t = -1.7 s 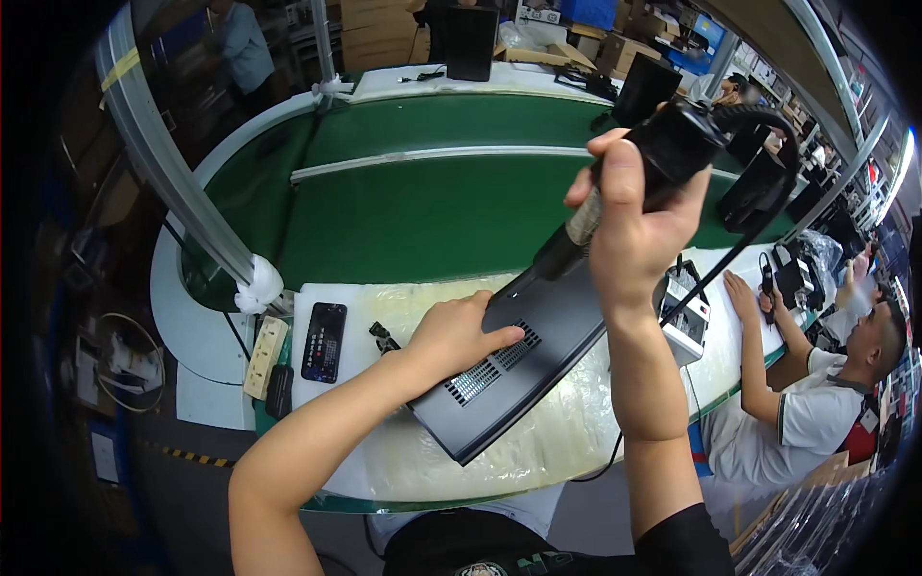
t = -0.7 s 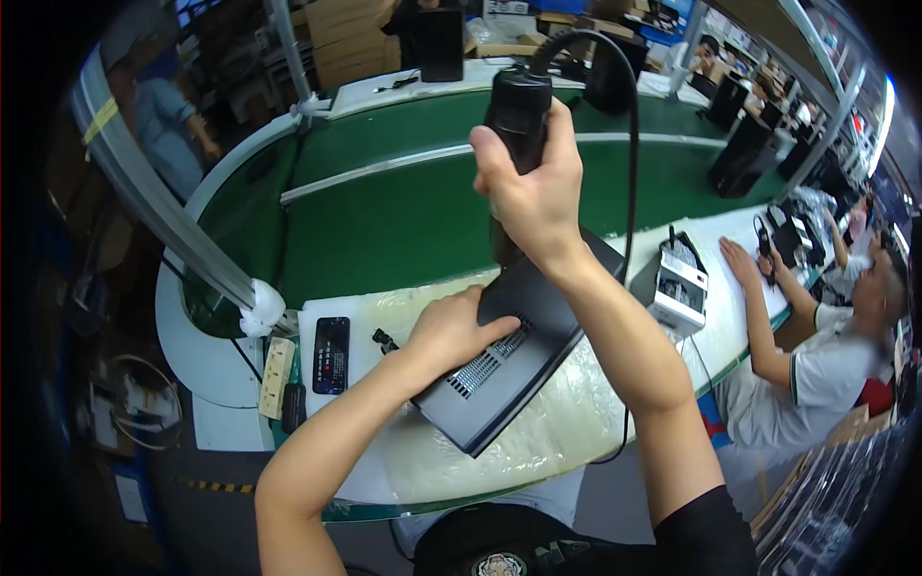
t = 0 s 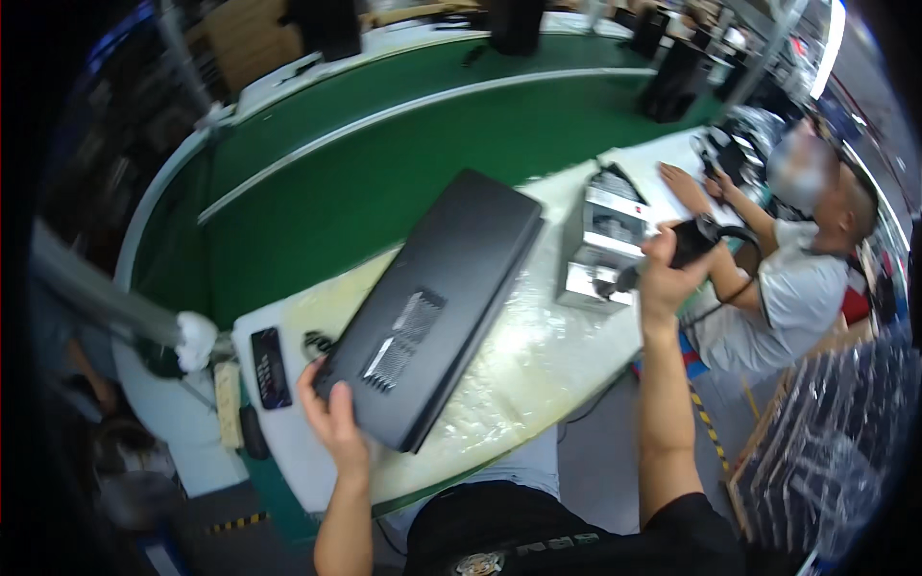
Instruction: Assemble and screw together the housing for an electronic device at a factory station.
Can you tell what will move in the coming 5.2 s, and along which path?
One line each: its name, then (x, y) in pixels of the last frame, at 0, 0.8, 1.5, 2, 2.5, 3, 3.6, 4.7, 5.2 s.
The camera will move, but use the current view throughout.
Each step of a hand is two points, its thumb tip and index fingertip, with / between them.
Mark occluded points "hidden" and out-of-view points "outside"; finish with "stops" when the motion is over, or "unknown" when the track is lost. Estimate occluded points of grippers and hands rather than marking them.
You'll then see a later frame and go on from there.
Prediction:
black corded electric screwdriver: (663, 259) (246, 279) (740, 327) (694, 244) (683, 289) (235, 291) (206, 311) (663, 260) (486, 293)
black vented device housing: (429, 310) (436, 335) (423, 311) (434, 304) (439, 312) (440, 334) (429, 354) (439, 303) (436, 313)
left hand: (338, 386)/(318, 360) (354, 385)/(340, 360) (308, 382)/(309, 353) (317, 385)/(313, 357) (342, 388)/(331, 363) (356, 381)/(341, 356) (356, 385)/(339, 358) (336, 386)/(328, 356) (352, 382)/(337, 355)
right hand: (661, 228)/(684, 225) (187, 258)/(250, 86) (827, 292)/(798, 249) (700, 214)/(723, 214) (775, 256)/(749, 172) (170, 281)/(235, 101) (171, 354)/(210, 164) (665, 228)/(687, 226) (622, 259)/(579, 40)

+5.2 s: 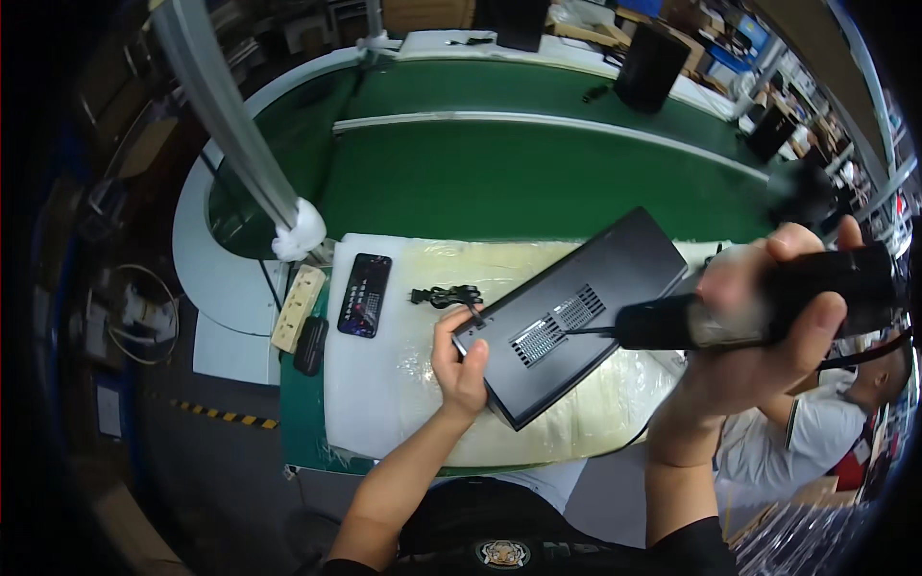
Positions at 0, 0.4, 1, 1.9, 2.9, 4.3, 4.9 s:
black corded electric screwdriver: (749, 307) (566, 231) (496, 220) (661, 376) (623, 370) (635, 358) (635, 358)
black vented device housing: (573, 314) (548, 351) (571, 324) (561, 213) (613, 106) stops
left hand: (481, 343)/(472, 312) (487, 342)/(476, 312) (480, 338)/(476, 313) (489, 235)/(517, 227) (517, 278)/(524, 272) (497, 295)/(507, 296) (499, 295)/(510, 296)
right hand: (838, 306)/(830, 206) (562, 230)/(608, 94) (452, 246)/(522, 113) (692, 338)/(683, 330) (600, 352)/(614, 342) (509, 274)/(492, 278) (513, 272)/(494, 277)

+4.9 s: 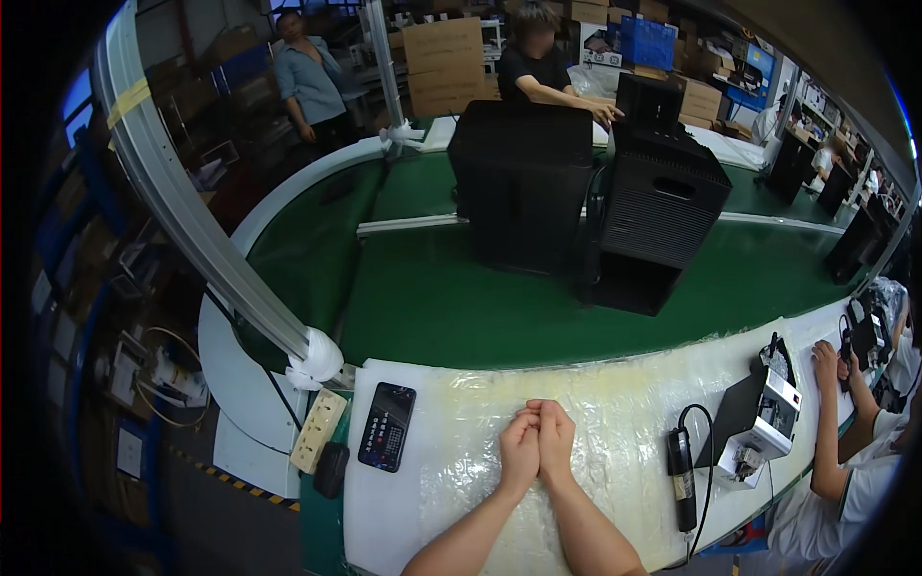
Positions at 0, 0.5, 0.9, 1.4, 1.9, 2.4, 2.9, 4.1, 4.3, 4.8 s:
left hand: (533, 425)/(546, 426) (535, 426)/(546, 424) (533, 425)/(544, 424) (521, 409)/(527, 406) (512, 407)/(522, 402) (508, 401)/(520, 398) (520, 416)/(525, 414) (527, 416)/(528, 410) (521, 419)/(525, 418) (500, 434)/(507, 431)
right hand: (548, 403)/(528, 408) (546, 403)/(528, 408) (544, 404)/(527, 407) (531, 402)/(519, 401) outside outside outside outside outside (496, 409)/(493, 403)

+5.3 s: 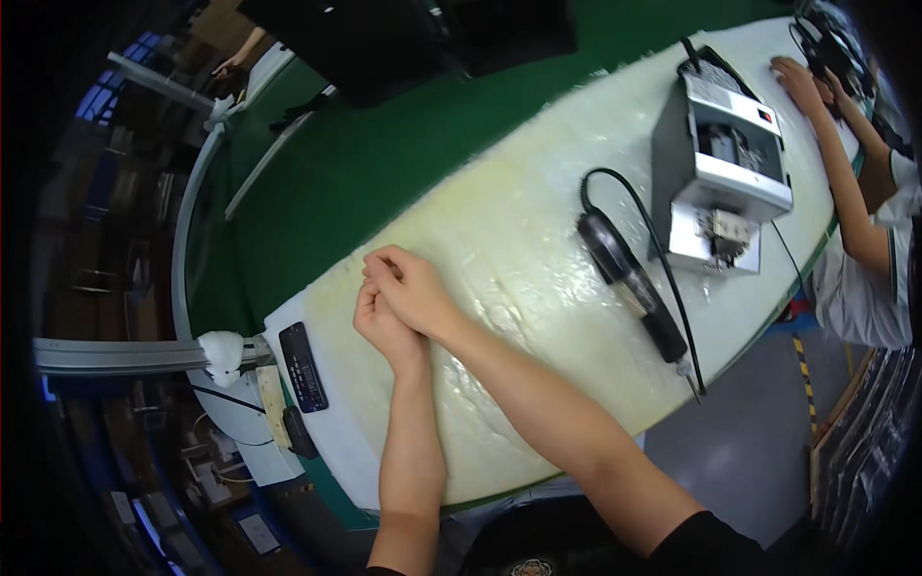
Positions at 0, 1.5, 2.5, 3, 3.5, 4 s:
left hand: (385, 276)/(399, 278) (412, 278)/(424, 273) stops
right hand: (375, 261)/(373, 261) (406, 255)/(399, 264) stops

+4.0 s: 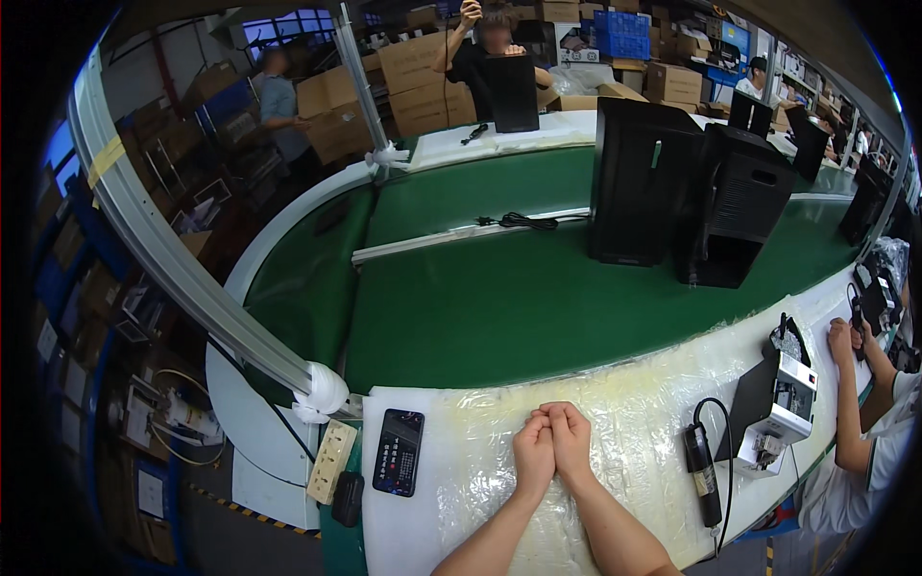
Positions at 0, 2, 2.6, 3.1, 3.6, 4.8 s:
left hand: (548, 426)/(558, 425) (547, 426)/(557, 425) (547, 425)/(558, 425) (547, 425)/(557, 425) (547, 426)/(557, 426) (538, 407)/(547, 410)

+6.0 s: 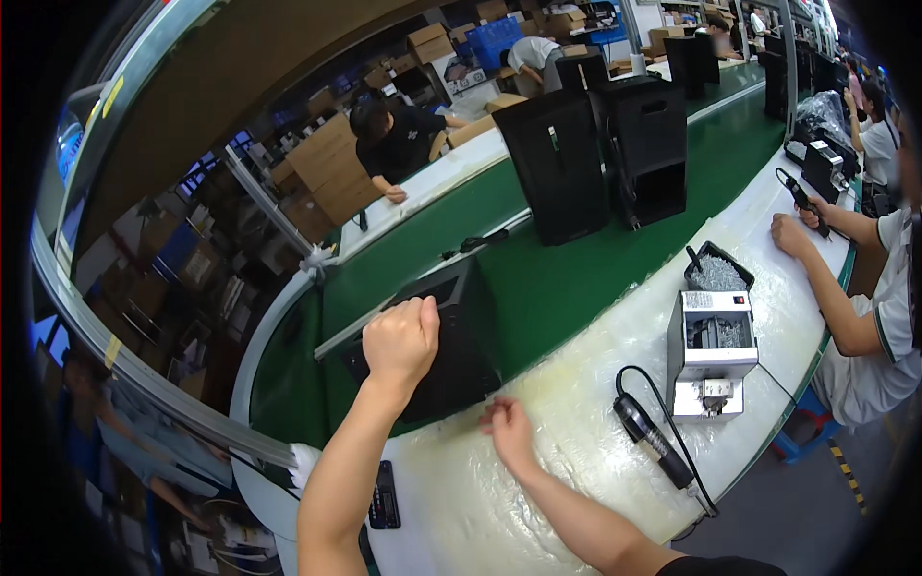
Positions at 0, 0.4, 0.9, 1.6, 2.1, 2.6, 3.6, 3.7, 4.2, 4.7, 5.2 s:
black corded electric screwdriver: (653, 441) (653, 441) (653, 441) (633, 419) (795, 389) (750, 386) (516, 443) (502, 450) (484, 441) (776, 345) (705, 472)
black vented device housing: (436, 346) (417, 370) (460, 508) (507, 528) (493, 541) (486, 543) (474, 547) (474, 546) (476, 545) (495, 537) (482, 541)
left hand: (423, 302)/(420, 305) (333, 336)/(350, 362) (327, 520)/(342, 528) (340, 491)/(371, 511) (536, 507)/(525, 471) (565, 500)/(547, 465) (573, 500)/(545, 477) (572, 501)/(545, 478) (568, 496)/(539, 479) (559, 489)/(547, 458) (444, 530)/(430, 511)
right hand: (497, 409)/(493, 401) (525, 387)/(520, 381) (498, 395)/(476, 409) (636, 433)/(649, 403) (794, 360)/(843, 319) (743, 345)/(784, 299) (481, 423)/(547, 253) (469, 441)/(528, 275) (484, 412)/(510, 292) (767, 310)/(801, 290) (770, 453)/(802, 264)

